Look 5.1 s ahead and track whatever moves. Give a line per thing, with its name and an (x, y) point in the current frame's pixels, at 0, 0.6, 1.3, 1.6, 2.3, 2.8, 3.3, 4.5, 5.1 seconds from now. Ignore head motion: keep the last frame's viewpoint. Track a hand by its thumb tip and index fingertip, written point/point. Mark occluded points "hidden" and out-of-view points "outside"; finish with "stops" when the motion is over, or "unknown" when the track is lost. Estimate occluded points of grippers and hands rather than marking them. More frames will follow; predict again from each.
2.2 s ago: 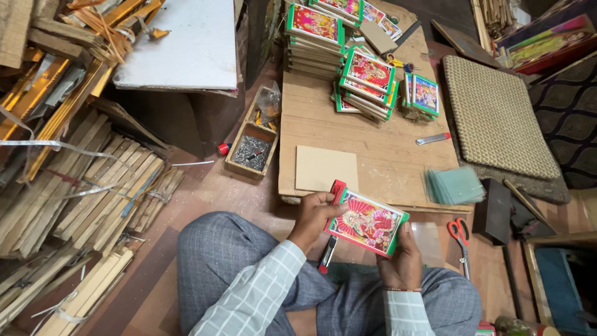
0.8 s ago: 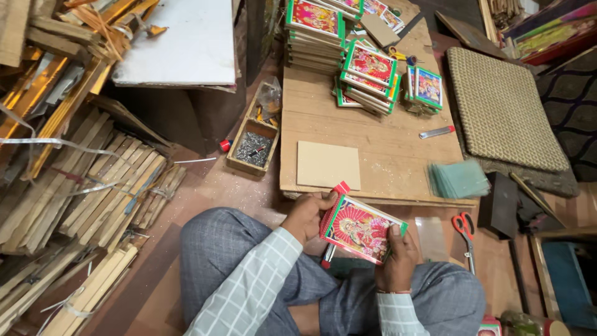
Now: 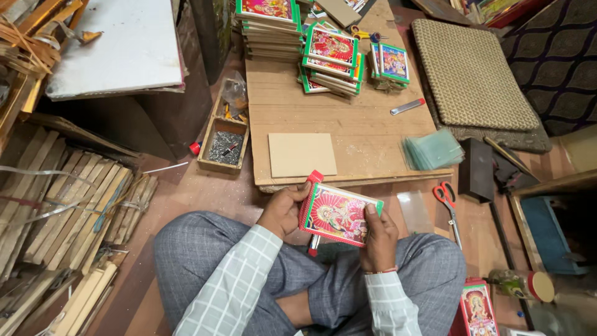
deity picture with red and green taped edges: (341, 216) (341, 208) (307, 184) (295, 174) (301, 174) (304, 177) (303, 176) (308, 190) (332, 306)
red tape roll: (315, 176) (308, 170) (288, 150) (274, 139) (285, 137) (291, 141) hidden (288, 154) (290, 266)
left hand: (307, 185)/(311, 181) (306, 176)/(317, 177) (317, 187)/(312, 175) (305, 175)/(297, 162) (310, 178)/(307, 166) (310, 179)/(308, 168) (313, 181)/(309, 170) (316, 195)/(315, 187) (343, 291)/(345, 274)
right hand: (373, 208)/(363, 205) (375, 201)/(364, 198) (340, 188)/(330, 182) (355, 199)/(348, 199) (353, 176)/(341, 175) (353, 178)/(341, 175) (342, 181)/(345, 176) (340, 203)/(351, 184) (355, 299)/(353, 270)

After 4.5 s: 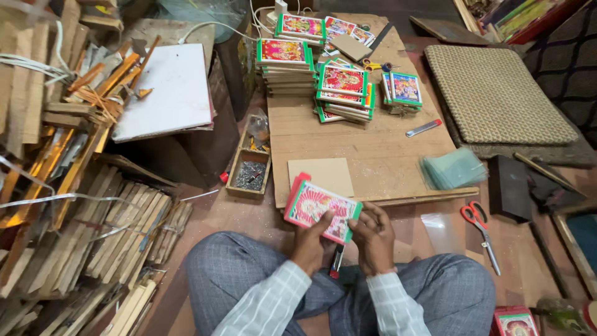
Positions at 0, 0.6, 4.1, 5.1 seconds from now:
deity picture with red and green taped edges: (324, 211) (348, 324) hidden (385, 295)
red tape roll: (303, 178) (304, 281) hidden hidden
left hand: (330, 215)/(330, 208) (357, 307)/(359, 290) unknown
right hand: (354, 222)/(366, 204) (374, 319)/(372, 291) (462, 293)/(469, 284) (438, 290)/(444, 285)

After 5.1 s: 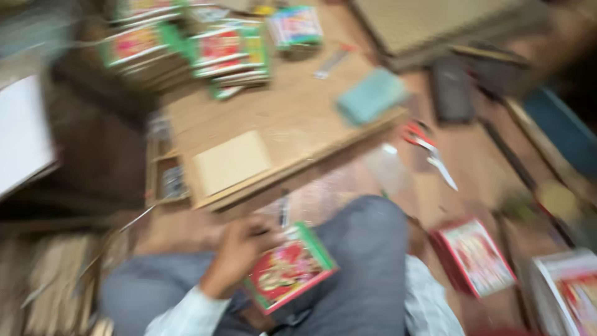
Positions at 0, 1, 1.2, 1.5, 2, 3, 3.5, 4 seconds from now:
deity picture with red and green taped edges: (287, 269) (278, 307) (280, 308) (278, 310) (274, 313) (279, 319) (276, 319) outside
green-handled glass cutter: hidden (349, 224) (351, 233) (347, 239) (344, 244) (343, 271) (348, 240) (336, 289)
left hand: (279, 240)/(278, 239) (288, 263)/(286, 260) (290, 265)/(290, 261) (291, 269)/(287, 264) (289, 274)/(283, 269) (295, 278)/(290, 273) (290, 278)/(285, 274) (289, 328)/(281, 324)
right hand: (396, 224)/(401, 217) (323, 247)/(324, 225) (326, 254)/(325, 230) (326, 260)/(323, 238) (322, 263)/(319, 244) (320, 275)/(313, 262) (334, 264)/(329, 247) (332, 314)/(323, 303)

